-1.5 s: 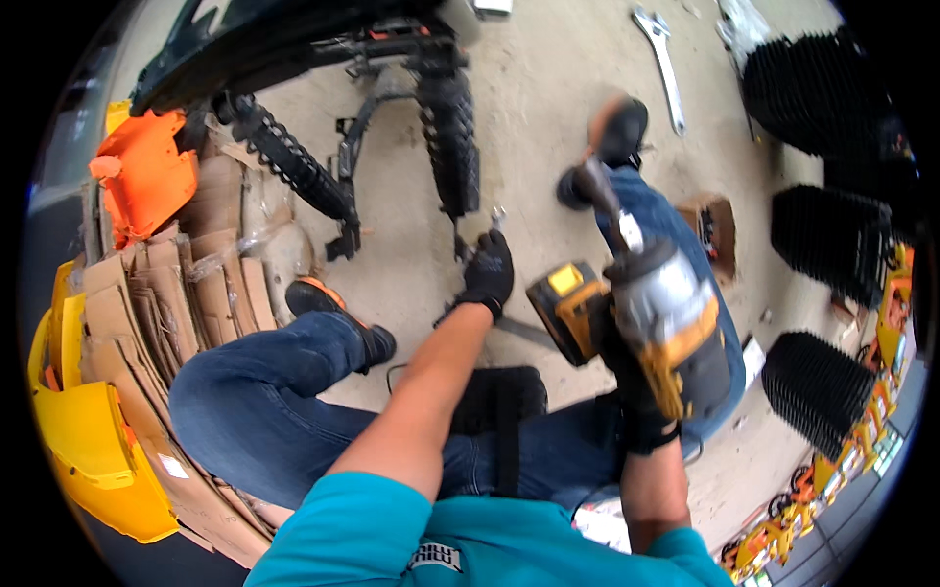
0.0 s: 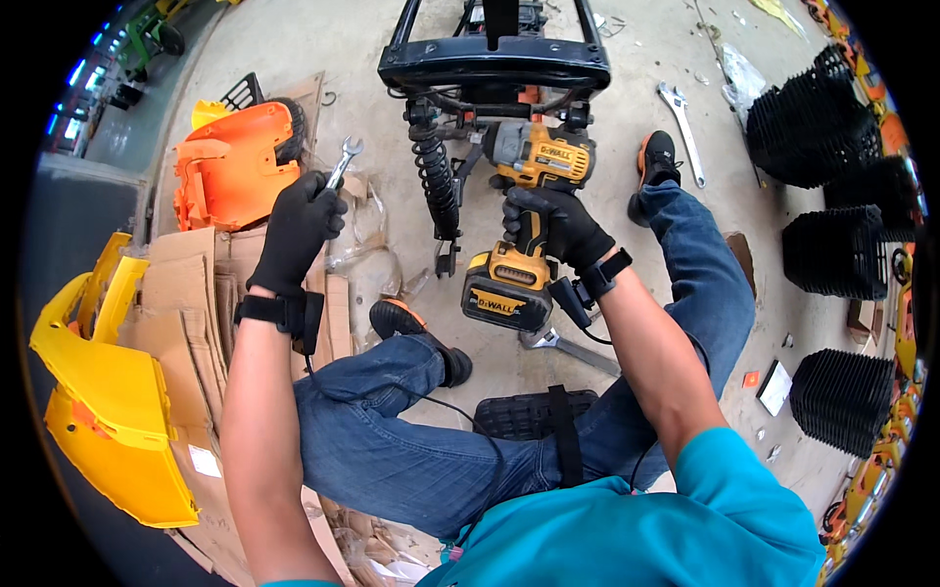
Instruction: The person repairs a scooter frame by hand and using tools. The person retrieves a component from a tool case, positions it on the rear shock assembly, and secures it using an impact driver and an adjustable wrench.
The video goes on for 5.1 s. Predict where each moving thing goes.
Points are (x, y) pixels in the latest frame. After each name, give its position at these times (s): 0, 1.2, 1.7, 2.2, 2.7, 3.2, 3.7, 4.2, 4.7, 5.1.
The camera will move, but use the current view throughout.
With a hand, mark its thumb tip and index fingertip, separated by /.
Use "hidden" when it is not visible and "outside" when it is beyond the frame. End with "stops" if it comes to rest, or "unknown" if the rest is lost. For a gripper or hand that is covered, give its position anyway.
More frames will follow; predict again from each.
yellow DeWalt impact driver: (532, 198) (510, 210) (528, 198) (541, 193) (537, 191) (540, 190) (534, 189) (534, 183) (537, 174) (547, 177)
small silver open-end wrench: (339, 169) (361, 141) (372, 140) (389, 138) (388, 138) (395, 125) stops
dark metal socket bit: (467, 132) (453, 149) (467, 127) (471, 124) (467, 122) (468, 119) (461, 121) stops
left hand: (335, 193)/(342, 189) (357, 164)/(363, 156) (361, 159)/(363, 151) (381, 163)/(380, 152) (383, 153)/(384, 142) (388, 137)/(384, 135) (407, 138)/(395, 151) (402, 143)/(393, 146) (398, 148)/(394, 141) (397, 149)/(394, 138)
right hand: (517, 191)/(499, 188) (503, 208)/(485, 211) (518, 197)/(505, 191) (525, 191)/(511, 179) (524, 193)/(512, 181) (526, 193)/(514, 182) (521, 193)/(512, 181) (517, 186)/(506, 173) (520, 184)/(509, 167) (526, 194)/(524, 167)

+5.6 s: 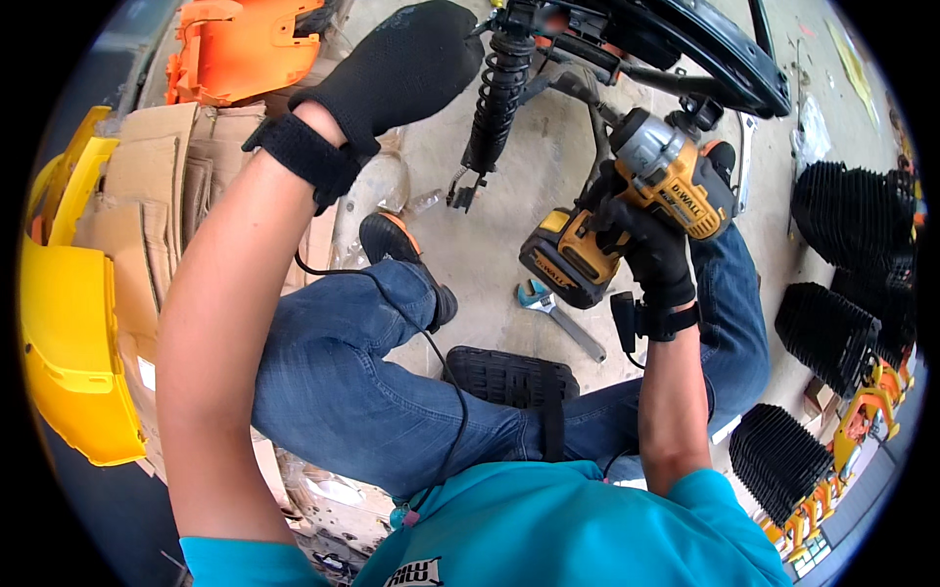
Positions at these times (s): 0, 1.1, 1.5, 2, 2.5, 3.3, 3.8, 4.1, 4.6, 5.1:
yellow DeWalt impact driver: (637, 203) (535, 272) (526, 268) (513, 278) (504, 275) (507, 259) (501, 284) (576, 271) (699, 268) (722, 225)
small silver open-end wrench: (482, 28) (472, 21) (476, 23) (462, 18) (471, 23) (469, 23) (472, 22) (478, 20) (464, 26) (475, 24)
dark metal socket bit: (585, 95) (488, 207) (482, 199) (473, 209) (468, 209) (473, 192) (441, 226) (510, 203) (693, 159) (706, 121)
left hand: (475, 46)/(457, 47) (442, 44)/(465, 33) (473, 37)/(465, 39) (421, 47)/(457, 30) (464, 34)/(452, 52) stops
right hand: (612, 215)/(611, 175) (527, 266)/(512, 255) (521, 258)/(503, 248) (509, 265)/(489, 257) (503, 264)/(483, 255) (506, 247)/(485, 238) (493, 270)/(474, 264) (566, 268)/(545, 251) (707, 261)/(683, 229) (730, 215)/(703, 185)

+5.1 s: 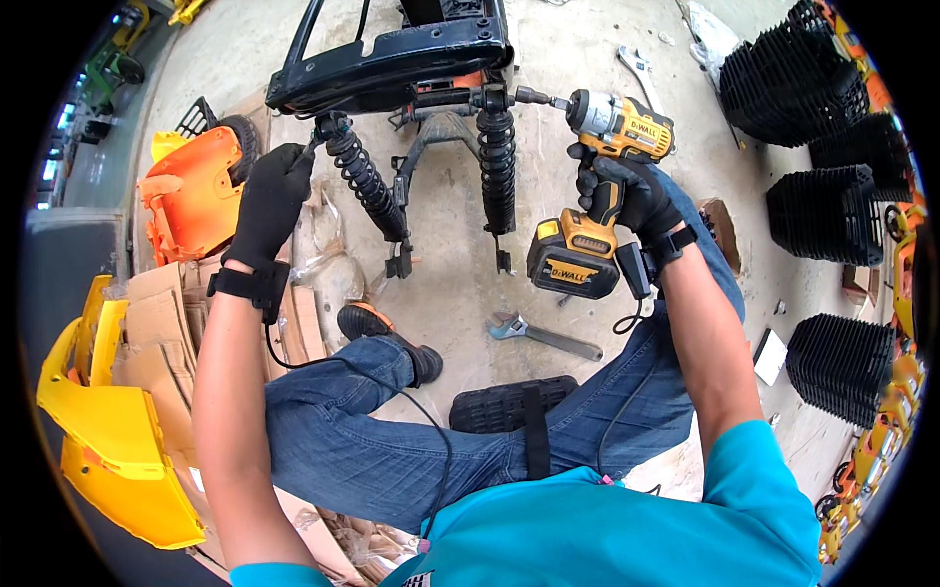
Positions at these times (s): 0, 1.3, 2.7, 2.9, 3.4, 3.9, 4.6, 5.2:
yellow DeWalt impact driver: (605, 176) (593, 237) (564, 264) (559, 269) (573, 270) (565, 268) (588, 218) (587, 207)
small silver open-end wrench: (313, 144) (314, 144) (469, 118) (467, 120) (447, 216) (468, 230) (472, 286) hidden
dark metal socket bit: (533, 97) (507, 181) (481, 222) (475, 233) (487, 238) (483, 243) (492, 305) hidden
left hand: (309, 155)/(307, 168) (311, 153)/(307, 162) (461, 140)/(451, 145) (454, 146)/(448, 146) (454, 213)/(470, 217) (471, 237)/(484, 240) (486, 295)/(485, 303) (505, 316)/(499, 321)
right hand: (602, 162)/(571, 152) (580, 248)/(567, 224) (546, 287)/(541, 272) (546, 292)/(541, 274) (566, 296)/(556, 271) (556, 299)/(545, 272) (570, 229)/(573, 215) (570, 213)/(576, 198)

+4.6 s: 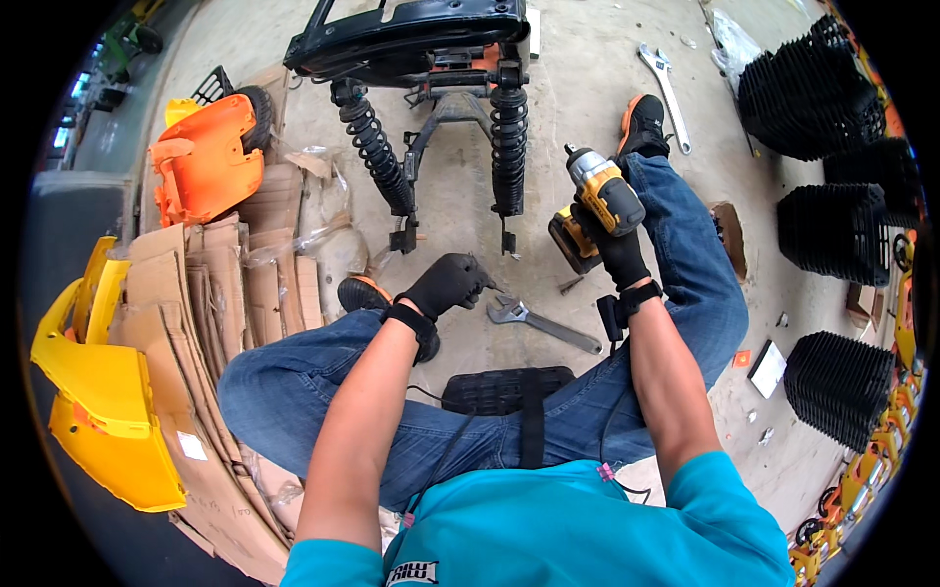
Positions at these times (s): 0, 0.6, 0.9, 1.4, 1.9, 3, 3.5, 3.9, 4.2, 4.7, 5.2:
yellow DeWalt impact driver: (596, 205) (595, 196) (593, 173) (593, 186) stops
small silver open-end wrench: (474, 264) hidden hidden hidden (530, 287) (558, 256) (558, 256) (558, 256) (558, 256) hidden hidden
large adjustable wrench with dark handle: (545, 326) (545, 326) (545, 326) (545, 326) (545, 326) (521, 301) (477, 285) (343, 330) (293, 333) (292, 274) (323, 194)
dark metal socket bit: (493, 286) hidden hidden hidden hidden (540, 239) (540, 239) (540, 239) (540, 239) hidden hidden
left hand: (488, 276)/(487, 284) (505, 299)/(499, 303) (499, 296)/(496, 304) (497, 294)/(499, 298) (534, 294)/(536, 284) (487, 314)/(484, 313) (474, 283)/(469, 290) (463, 188)/(471, 195) (416, 147)/(427, 153) (390, 147)/(404, 132) (404, 131)/(425, 106)
right hand: (577, 216)/(581, 203) (579, 201)/(587, 188) (578, 181)/(587, 169) (580, 230)/(599, 224) (535, 276)/(531, 290) (536, 317)/(538, 317) (506, 320)/(513, 306) (470, 252)/(482, 245) (471, 272)/(491, 263) (452, 253)/(438, 264) (465, 220)/(454, 237)

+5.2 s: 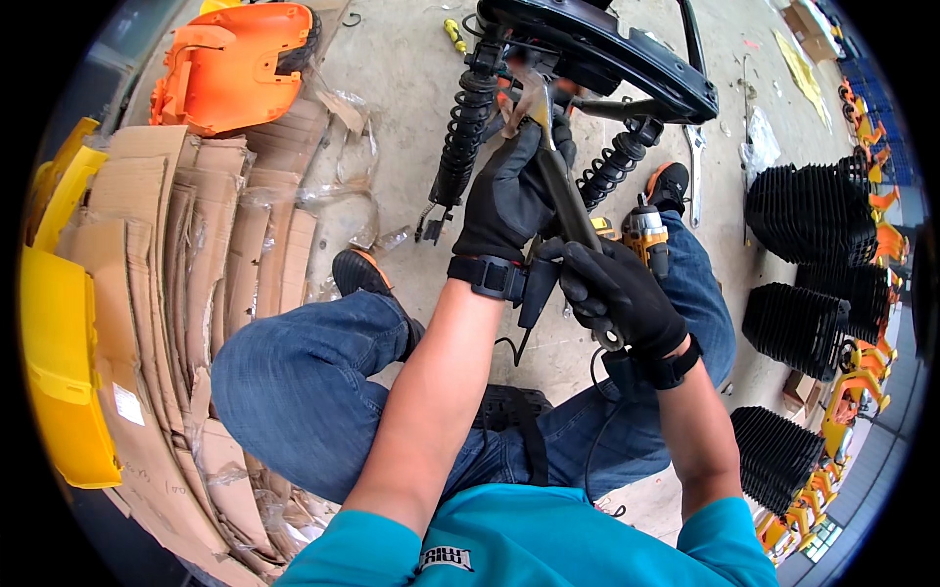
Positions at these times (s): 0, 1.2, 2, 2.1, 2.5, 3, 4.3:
large adjustable wrench with dark handle: (566, 194) (570, 171) (563, 169) (561, 169) (557, 172) (551, 172) (477, 183)
left hand: (525, 129)/(548, 114) (530, 115)/(556, 117) (518, 116)/(547, 113) (517, 114)/(546, 110) (512, 117)/(543, 111) (513, 114)/(546, 106) (481, 98)/(522, 99)
right hand: (576, 250)/(547, 259) (584, 229)/(555, 242) (570, 234)/(550, 243) (568, 234)/(549, 244) (566, 236)/(549, 246) (563, 241)/(545, 248) (440, 249)/(456, 235)

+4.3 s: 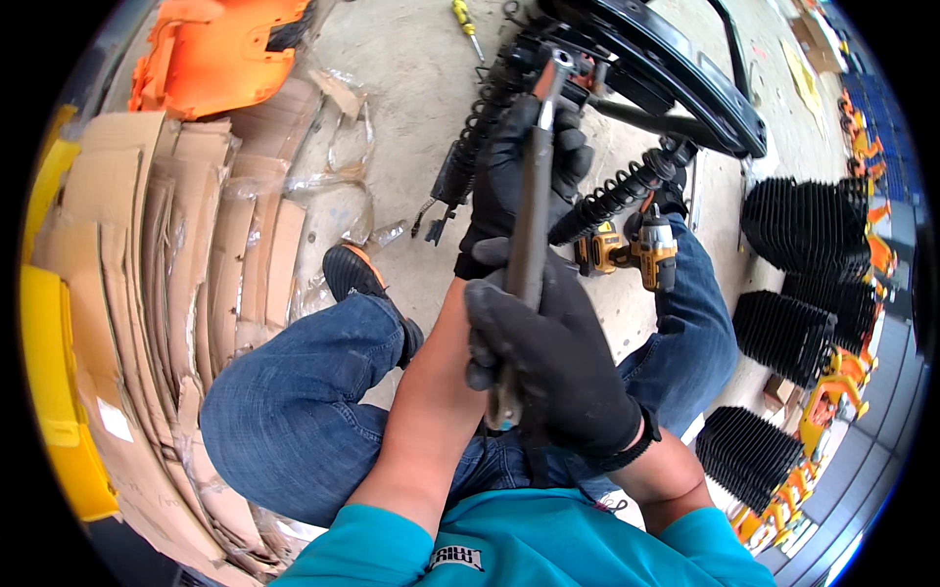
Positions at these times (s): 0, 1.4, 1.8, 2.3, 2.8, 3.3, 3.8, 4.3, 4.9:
large adjustable wrench with dark handle: (532, 220) (476, 187) (479, 192) (480, 202) (477, 184) (481, 178) (513, 206) (499, 203) (499, 207)
thin black scooter cable: hidden (529, 23) (529, 23) (529, 23) (529, 23) (529, 23) (529, 23) (485, 31) (582, 29)
left hand: (509, 97)/(555, 102) (498, 98)/(523, 106) (482, 111)/(531, 114) (413, 273)/(414, 235) (383, 321)/(378, 252) (364, 287)/(351, 226) (425, 7)/(457, 12) (442, 35)/(445, 23) outside
right hand: (476, 288)/(482, 259) (377, 341)/(409, 275) (375, 344)/(415, 274) (410, 278)/(424, 252) (390, 241)/(387, 235) (419, 234)/(389, 230) (466, 251)/(442, 265) (459, 253)/(430, 261) (454, 251)/(434, 266)

